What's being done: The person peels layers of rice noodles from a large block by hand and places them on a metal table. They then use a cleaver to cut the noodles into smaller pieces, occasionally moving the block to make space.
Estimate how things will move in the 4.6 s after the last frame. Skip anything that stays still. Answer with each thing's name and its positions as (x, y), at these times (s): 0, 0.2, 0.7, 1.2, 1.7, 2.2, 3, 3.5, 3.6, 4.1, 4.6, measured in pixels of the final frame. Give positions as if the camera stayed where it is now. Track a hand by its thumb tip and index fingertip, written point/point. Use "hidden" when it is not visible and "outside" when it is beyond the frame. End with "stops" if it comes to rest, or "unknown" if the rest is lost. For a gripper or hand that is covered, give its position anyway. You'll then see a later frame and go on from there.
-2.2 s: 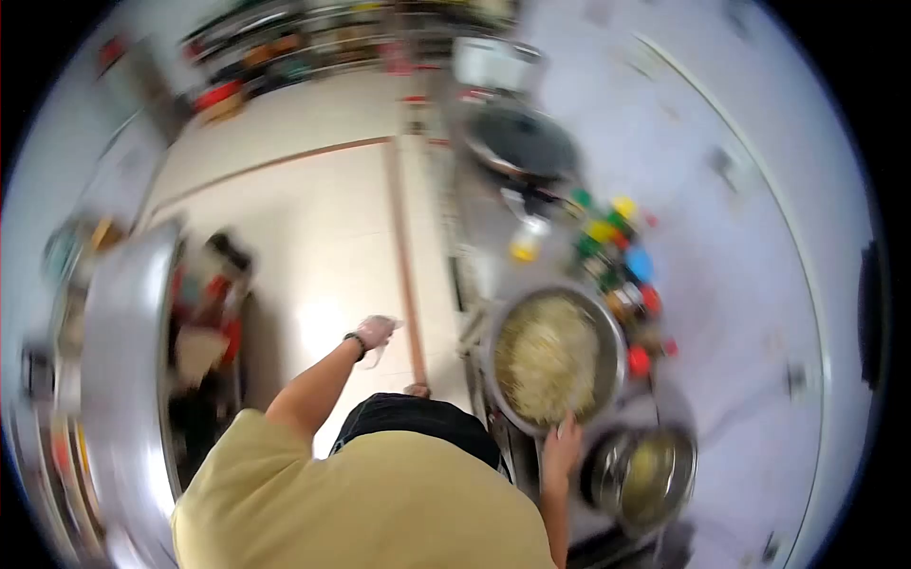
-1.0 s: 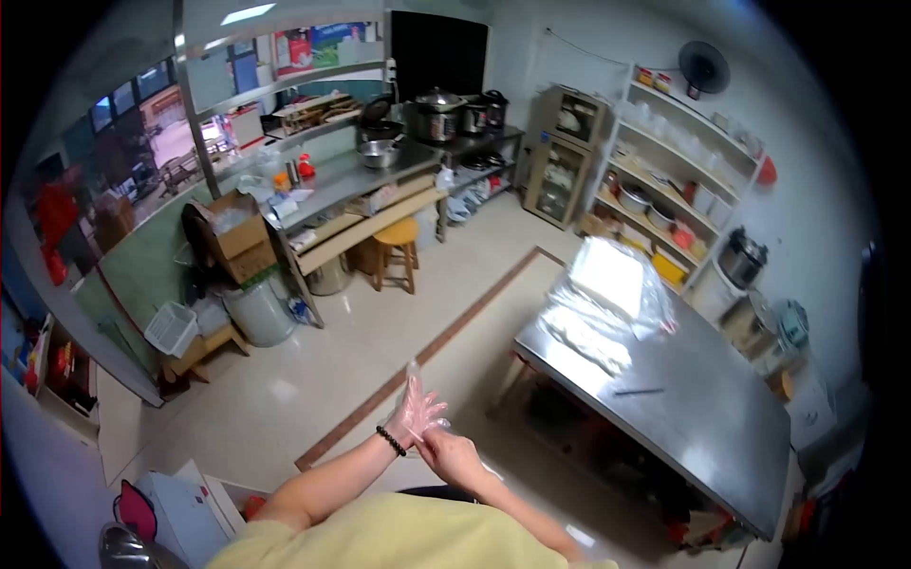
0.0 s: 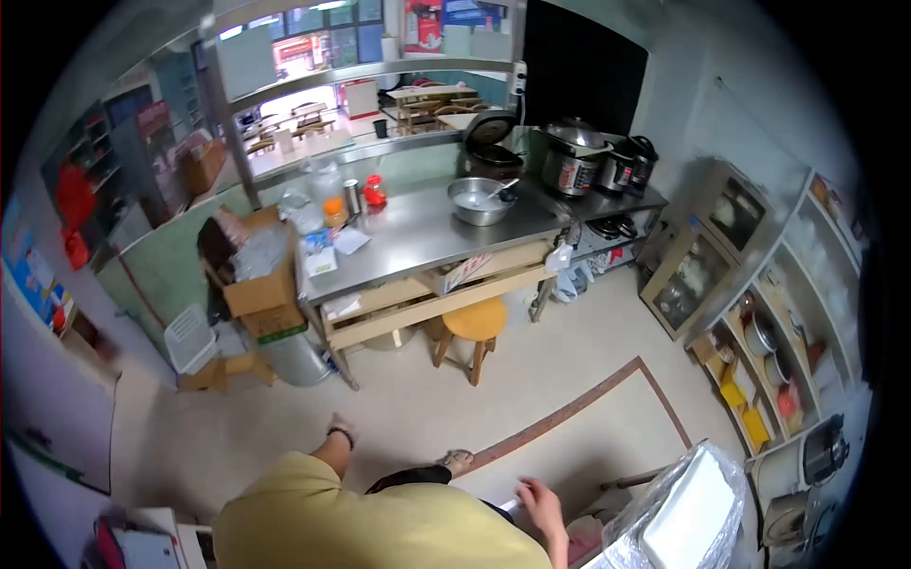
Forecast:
white rice noodle sheet: hidden hidden (683, 532) (683, 532) (683, 532) (678, 540) (676, 541) (694, 541) (699, 535) (729, 489) (713, 495)
left hand: (354, 439)/(353, 428) (379, 386)/(377, 386) (641, 388)/(634, 395) (696, 557)/(694, 560) outside (685, 568)/outside outside (716, 520)/(715, 520) (726, 510)/(724, 509) (756, 492)/(753, 494) (718, 523)/(714, 534)
right hand: (520, 492)/(522, 485) (588, 506)/(593, 501) (635, 551)/(633, 555) outside (611, 565)/outside (641, 537)/(633, 543) (618, 553)/(611, 559) (629, 557)/(625, 565) (645, 554)/(643, 563) (724, 454)/(721, 451) (696, 482)/(694, 485)

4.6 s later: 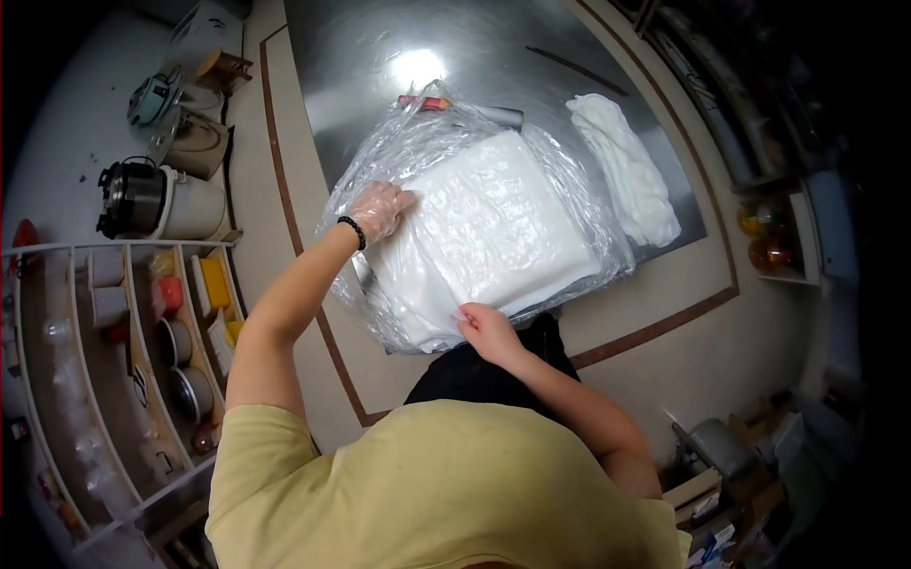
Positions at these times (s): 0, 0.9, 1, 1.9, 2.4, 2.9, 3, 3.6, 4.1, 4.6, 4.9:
white rice noodle sheet: (416, 277) (349, 322) (387, 278) (629, 172) stops
white rice noodle sheet: hidden hidden hidden (514, 228) (514, 228) (496, 240) (486, 241) (490, 243) (501, 239) (490, 242) (477, 245)
left hand: (397, 213)/(414, 197) (244, 277)/(239, 264) (276, 193)/(273, 179) (487, 99)/(486, 93) (489, 145)/(481, 146) (470, 149)/(464, 150) (461, 151)/(459, 150) (457, 160)/(456, 149) (468, 156)/(463, 148) (450, 157)/(450, 151) (433, 154)/(432, 150)
right hand: (462, 324)/(460, 318) (451, 362)/(443, 351) (492, 333)/(477, 325) (693, 280)/(685, 277) (672, 263)/(663, 260) (669, 284)/(661, 280) (668, 287)/(661, 283) (663, 293)/(657, 288) stops

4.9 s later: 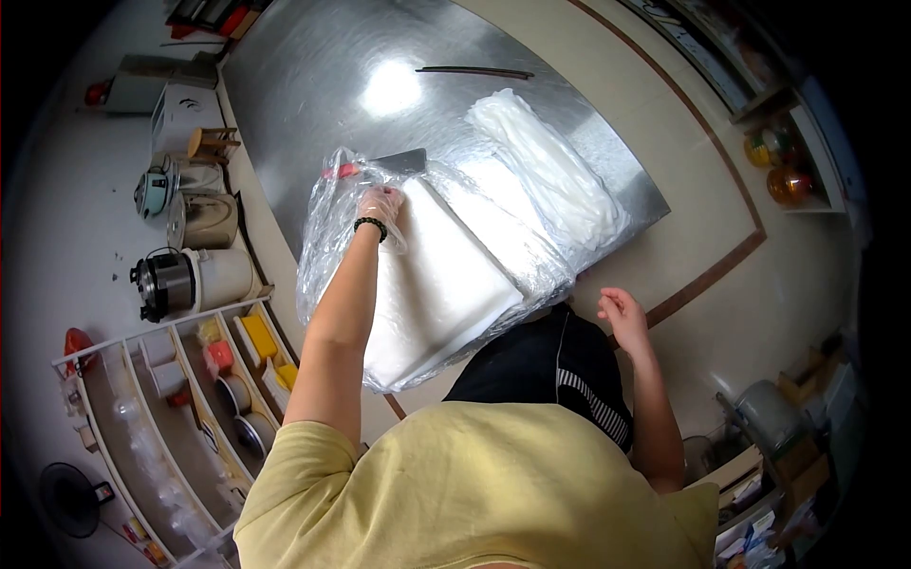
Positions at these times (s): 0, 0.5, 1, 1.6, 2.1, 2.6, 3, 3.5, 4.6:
white rice noodle sheet: (430, 282) (426, 284) (427, 286) (426, 270) (393, 315) (352, 349) (372, 346) (351, 373) (545, 169)
left hand: (375, 206)/(374, 201) (404, 210)/(396, 214) (409, 205)/(405, 191) (402, 262)/(401, 246) (339, 355)/(344, 355) (319, 305)/(320, 294) (335, 310)/(336, 297) (292, 400)/(291, 389) (469, 81)/(463, 83)
right hand: (604, 299)/(602, 293) (608, 302)/(606, 295) (603, 300)/(601, 293) (605, 307)/(605, 298) (505, 298)/(495, 280) (374, 411)/(378, 407) (415, 369)/(421, 364) (410, 362)/(409, 352) (600, 232)/(597, 217)

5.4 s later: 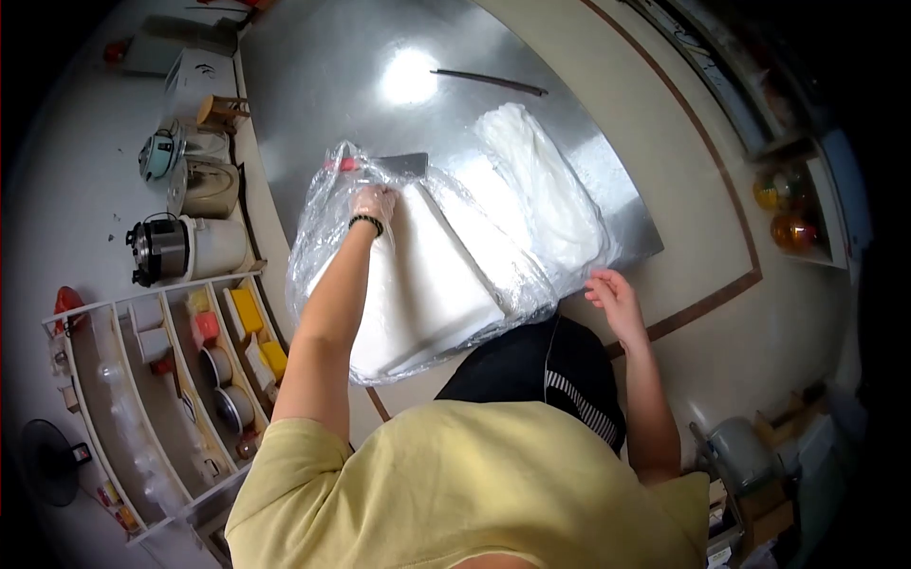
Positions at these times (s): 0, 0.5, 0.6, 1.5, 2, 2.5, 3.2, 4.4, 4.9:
white rice noodle sheet: (416, 282) (421, 281) (420, 282) (418, 286) (413, 282) (342, 336) (343, 339) (414, 255) (542, 192)
left hand: (391, 191)/(386, 192) (381, 199)/(381, 199) (390, 198)/(387, 196) (406, 216)/(399, 205) (387, 276)/(381, 261) (286, 343)/(290, 347) (332, 295)/(332, 283) (305, 168)/(319, 166) (418, 141)/(409, 135)
right hand: (595, 282)/(591, 275) (587, 306)/(582, 299) (590, 303)/(586, 295) (589, 305)/(587, 299) (543, 296)/(540, 286) (437, 354)/(434, 343) (386, 371)/(388, 359) (480, 330)/(468, 310) (596, 289)/(604, 271)

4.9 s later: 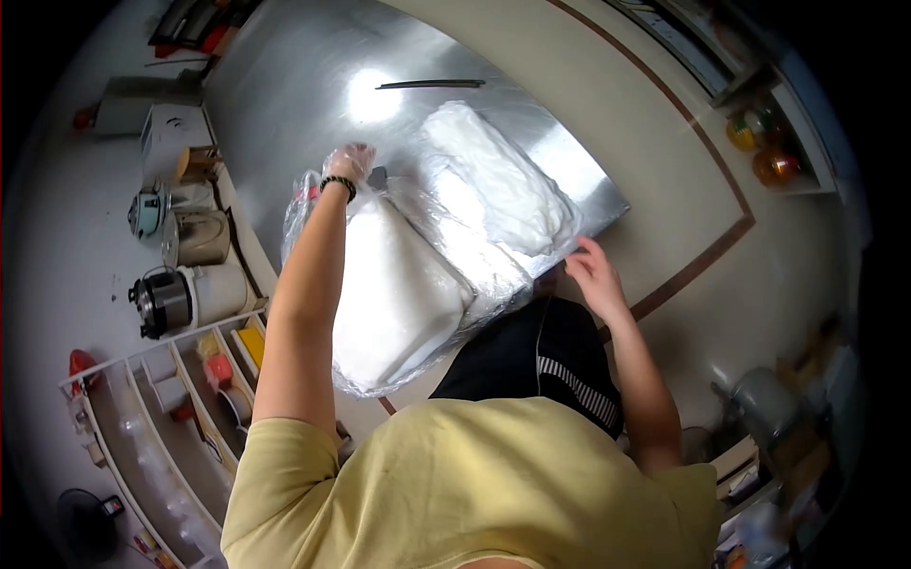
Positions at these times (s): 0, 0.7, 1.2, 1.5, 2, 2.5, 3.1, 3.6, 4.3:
left hand: (375, 156)/(366, 152) (359, 217)/(355, 216) (366, 216)/(365, 215) (366, 214)/(361, 215) (358, 209)/(357, 208) (358, 216)/(361, 213) (366, 216)/(366, 215) (366, 207)/(364, 209) (360, 205)/(357, 206)
right hand: (570, 261)/(576, 242) (529, 295)/(529, 288) (465, 309)/(453, 296) (472, 309)/(467, 305) (487, 308)/(479, 303) stops

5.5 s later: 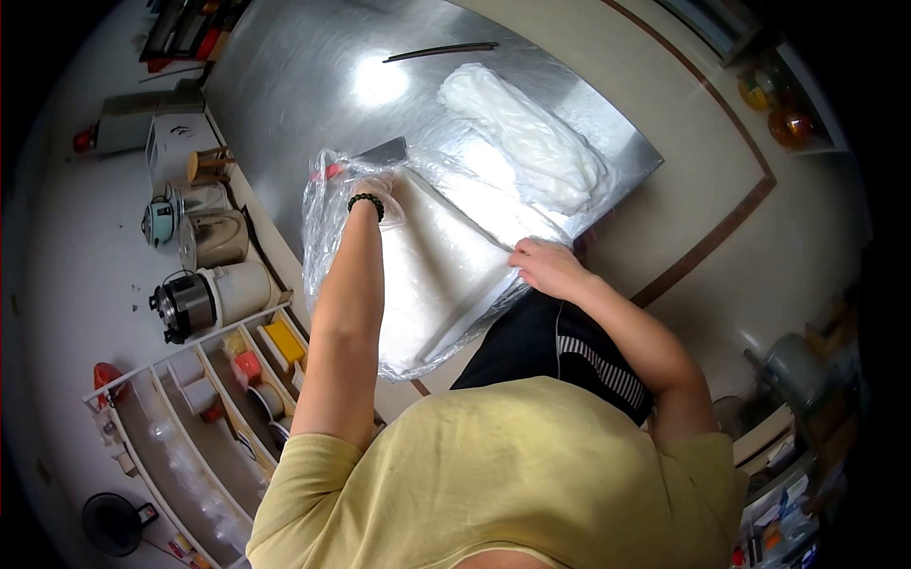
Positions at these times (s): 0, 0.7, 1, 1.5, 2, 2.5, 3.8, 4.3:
white rice noodle sheet: (430, 265) (425, 264) (422, 264) (408, 275) (382, 335) (359, 359) (351, 403) (323, 341)
left hand: (386, 198)/(386, 188) (400, 219)/(391, 207) (396, 223)/(390, 216) (375, 306)/(370, 301) (351, 378)/(351, 369) (313, 333)/(310, 327) (308, 442)/(312, 431) (222, 352)/(228, 329)
right hand: (525, 275)/(518, 268) (523, 275)/(517, 268) (522, 276)/(517, 268) (514, 276)/(513, 257) (482, 312)/(479, 306) (386, 405)/(385, 397) (407, 376)/(406, 374) (452, 363)/(432, 339)

